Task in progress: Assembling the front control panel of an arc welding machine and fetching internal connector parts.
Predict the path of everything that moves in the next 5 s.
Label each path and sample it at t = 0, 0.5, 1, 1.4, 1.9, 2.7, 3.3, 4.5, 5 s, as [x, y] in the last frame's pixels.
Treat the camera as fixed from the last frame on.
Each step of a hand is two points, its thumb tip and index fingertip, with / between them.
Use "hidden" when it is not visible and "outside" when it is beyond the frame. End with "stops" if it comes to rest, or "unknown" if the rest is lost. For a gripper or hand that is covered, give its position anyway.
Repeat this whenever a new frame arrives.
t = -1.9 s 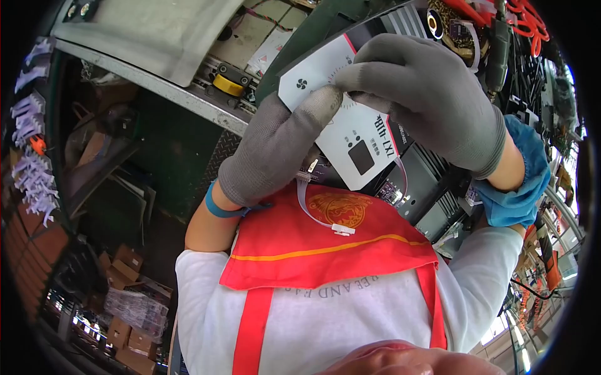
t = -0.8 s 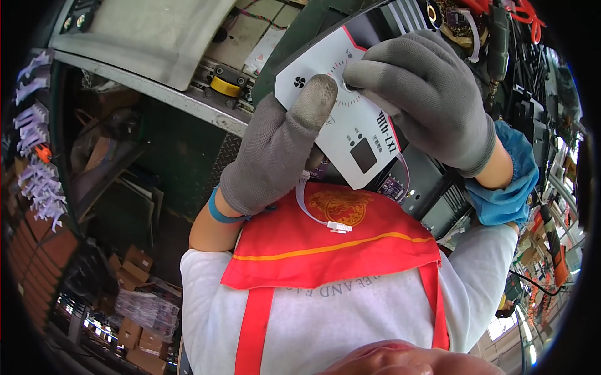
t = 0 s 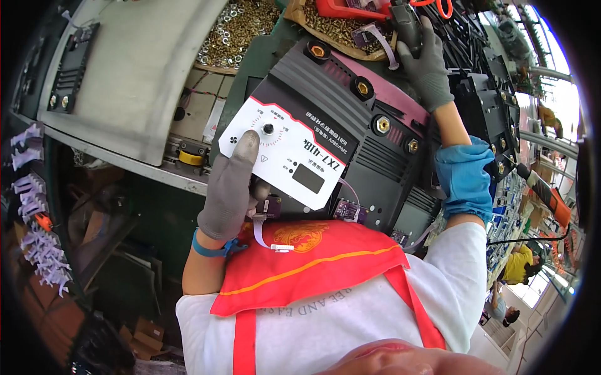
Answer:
welder front control panel: [300, 127] [285, 137] [259, 153] [250, 146] [55, 127] [133, 88] [90, 140] stops
pneumatic nut driver: [406, 21] [399, 27] [344, 78] [367, 64] [436, 23] [416, 37] stops
black potentiometer with wires: hidden hidden hidden hidden [300, 133] [300, 133] hidden [250, 127] [266, 157]
left hand: [253, 140]/[273, 151] [250, 135]/[272, 153] [268, 137]/[289, 141] [266, 122]/[287, 138] [114, 107]/[92, 95] [133, 118]/[121, 109] [300, 142]/[306, 123] [210, 134]/[247, 152] [252, 188]/[254, 174]
right hand: [403, 42]/[420, 22] outside [342, 68]/[328, 4] [448, 33]/[388, 15] [429, 37]/[437, 20] [361, 29]/outside outside [242, 139]/[232, 127] [250, 171]/[245, 150]

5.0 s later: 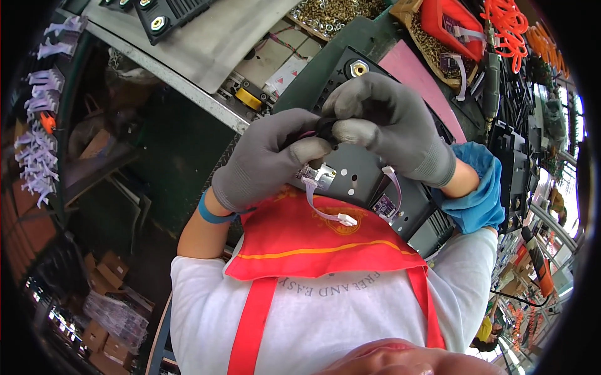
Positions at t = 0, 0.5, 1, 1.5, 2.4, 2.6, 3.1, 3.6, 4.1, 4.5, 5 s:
welder front control panel: [357, 155] [353, 132] [325, 100] [326, 128] [334, 124] [336, 127] [331, 130] [329, 133] [326, 132] [325, 131] [329, 135]
black potentiometer with wires: [325, 129] [252, 112] [286, 99] [309, 110] [315, 120] [317, 119] [322, 115] [326, 116] hidden hidden hidden
left hand: [323, 150]/[325, 137] [248, 123]/[259, 115] [274, 110]/[293, 104] [278, 139]/[291, 125] [299, 117]/[310, 119] [304, 114]/[314, 122] [291, 108]/[300, 129] [301, 104]/[312, 124] [310, 128]/[312, 110] [309, 104]/[323, 109] [310, 115]/[323, 111]
right hand: [340, 131]/[338, 110] [306, 143]/[295, 132] [384, 132]/[370, 115] [340, 186]/[333, 177] [327, 9]/[328, 0] outside [339, 122]/[326, 102] [336, 125]/[325, 101] [337, 126]/[324, 102] [337, 126]/[328, 97] [328, 132]/[330, 100]

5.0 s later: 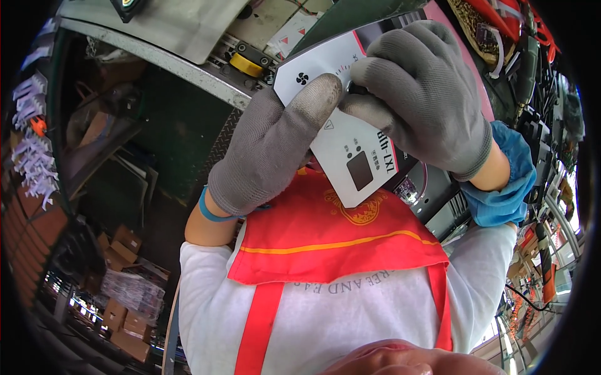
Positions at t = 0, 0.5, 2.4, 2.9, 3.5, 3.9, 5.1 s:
welder front control panel: [352, 114] [355, 115] [374, 111] hidden hidden hidden hidden
pneumatic nut driver: [526, 70] [526, 70] [549, 127] [537, 41] [528, 42] [534, 64] [534, 64]
black potentiometer with wires: hidden hidden hidden hidden hidden outside [362, 45]
left hand: [328, 89]/[343, 81] [326, 84]/[336, 91] [341, 70]/[351, 83] unknown
right hand: [351, 111]/[356, 70] [367, 107]/[358, 71] [575, 131]/[536, 114] unknown

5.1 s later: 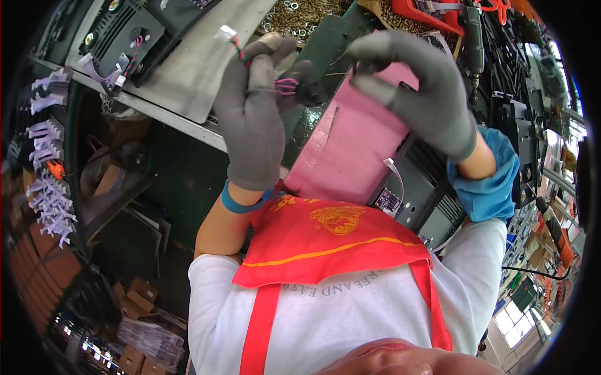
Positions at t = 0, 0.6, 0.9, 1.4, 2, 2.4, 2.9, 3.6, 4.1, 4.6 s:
welder front control panel: [413, 183] [413, 183] [413, 183] [413, 183] [413, 183] [417, 174] [407, 76] [326, 125] [335, 123] [327, 127]
black potentiometer with wires: [308, 92] [335, 113] [334, 121] [324, 148] [322, 158] [292, 140] [301, 116] [300, 119] [314, 119] [315, 118]
left hand: [259, 59]/[272, 42] [282, 85]/[300, 62] [318, 138]/[268, 80] [319, 160]/[307, 109] [331, 178]/[325, 132] [294, 155]/[302, 122] [296, 131]/[311, 117] [291, 128]/[308, 136] [304, 124]/[318, 139] [291, 111]/[307, 140]
right hand: [367, 79]/[354, 48] [351, 127]/[338, 106] [360, 132]/[347, 119] [347, 186]/[338, 174] [372, 173]/[354, 140] [391, 184]/[386, 178] [453, 119]/[460, 83] [314, 19]/[312, 4] [304, 2]/outside [319, 114]/[310, 106]

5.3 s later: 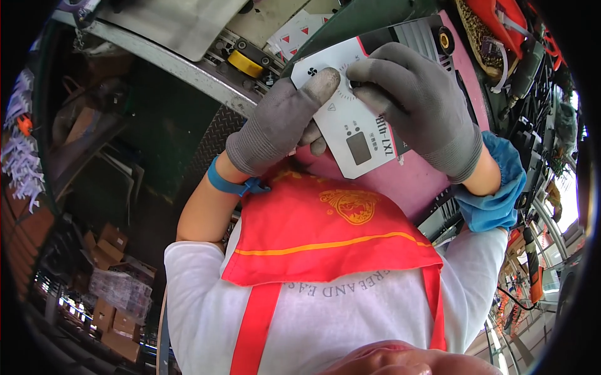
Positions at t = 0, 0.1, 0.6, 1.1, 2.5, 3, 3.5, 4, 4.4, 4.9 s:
left hand: [325, 100]/[331, 92] [324, 111]/[333, 89] [320, 113]/[333, 81] [313, 107]/[331, 77] [334, 78]/[343, 101] [334, 78]/[345, 95] [338, 83]/[346, 103] [337, 84]/[344, 107] [335, 85]/[342, 108] [340, 81]/[347, 107]
right hand: [369, 92]/[358, 68] [368, 92]/[354, 68] [371, 94]/[356, 70] [374, 92]/[356, 71] [366, 110]/[364, 82] [367, 104]/[355, 76] [368, 104]/[355, 74] [368, 108]/[365, 82] [366, 97]/[360, 75] [371, 103]/[360, 75]

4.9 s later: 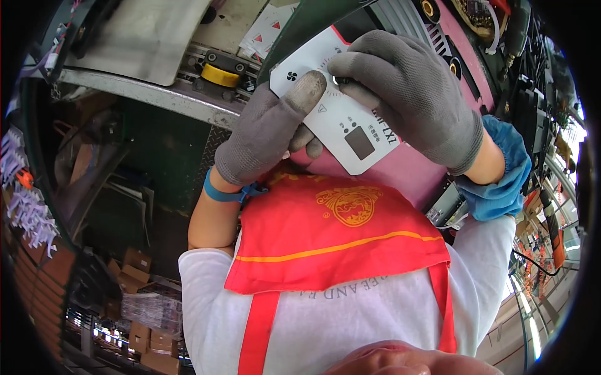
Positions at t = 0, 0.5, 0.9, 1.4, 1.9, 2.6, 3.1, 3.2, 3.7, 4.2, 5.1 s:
welder front control panel: [355, 92] [352, 94] [354, 92] [377, 74] [381, 74] [378, 91] [95, 126] [81, 77] [204, 3] outside outside
pneumatic nut driver: [517, 33] [517, 33] [517, 33] [537, 45] hidden [562, 183] hidden hidden [504, 13] [525, 30] [525, 30]
black potentiometer with wires: [339, 77] [339, 77] [339, 79] [327, 79] [336, 74] [245, 108] [98, 207] hidden hidden hidden hidden
left hand: [318, 74]/[334, 99] [308, 73]/[323, 85] [312, 73]/[329, 94] [304, 70]/[327, 100] [311, 72]/[329, 104] [345, 79]/[352, 110] [85, 242]/[61, 168] [109, 148]/[73, 121] outside [200, 15]/outside [251, 19]/[243, 3]
right hand: [359, 89]/[340, 61] [347, 98]/[353, 70] [360, 87]/[342, 67] [516, 31]/[529, 31] unknown

